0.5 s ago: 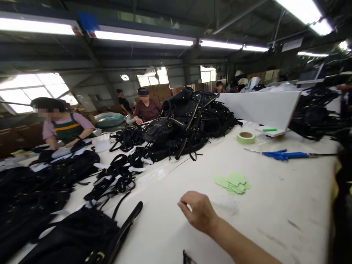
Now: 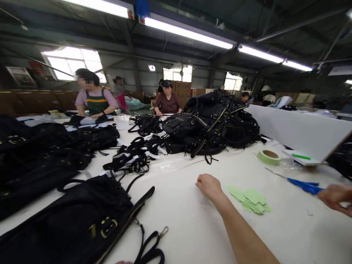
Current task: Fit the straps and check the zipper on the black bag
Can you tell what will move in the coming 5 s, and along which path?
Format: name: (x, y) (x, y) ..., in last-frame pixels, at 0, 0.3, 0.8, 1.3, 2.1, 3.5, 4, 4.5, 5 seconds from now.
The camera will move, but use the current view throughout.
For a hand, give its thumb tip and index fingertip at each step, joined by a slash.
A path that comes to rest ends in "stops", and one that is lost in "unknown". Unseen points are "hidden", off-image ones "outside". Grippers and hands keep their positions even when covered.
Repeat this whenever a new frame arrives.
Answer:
black handbag with gold buckles: (74, 224) (74, 224) (74, 224) (74, 224) (74, 224) (74, 224) (74, 224) (55, 262) outside
bundled black shoulder strap with clasps: hidden hidden outside (137, 263) outside outside outside outside hidden
thin clear plastic loop fastener: hidden hidden hidden (181, 172) (140, 238) (142, 227) (140, 237) (146, 214) hidden
right hand: (199, 183)/(200, 186) (184, 186)/(186, 188) (185, 185)/(185, 189) (181, 178)/(179, 182) (149, 244)/(145, 250) (146, 220)/(146, 228) (150, 221)/(149, 234) (146, 224)/(150, 235) unknown

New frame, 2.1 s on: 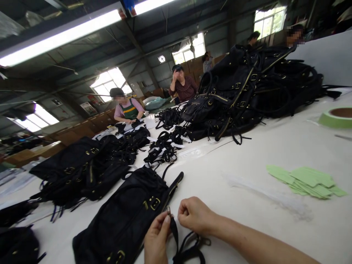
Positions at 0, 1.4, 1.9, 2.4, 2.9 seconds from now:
black handbag with gold buckles: (125, 218) (125, 218) (125, 218) (127, 224) outside
bundled black shoulder strap with clasps: (186, 251) (184, 256) outside outside hidden
thin clear plastic loop fastener: (175, 213) (172, 206) (170, 214) (171, 197) hidden
left hand: (170, 216)/(168, 213) (167, 215)/(166, 212) (158, 217)/(162, 208) (133, 246)/(137, 242) (72, 237)/(71, 254)
right hand: (183, 219)/(180, 222) (173, 202)/(176, 207) (174, 203)/(177, 212) (171, 205)/(179, 213) unknown

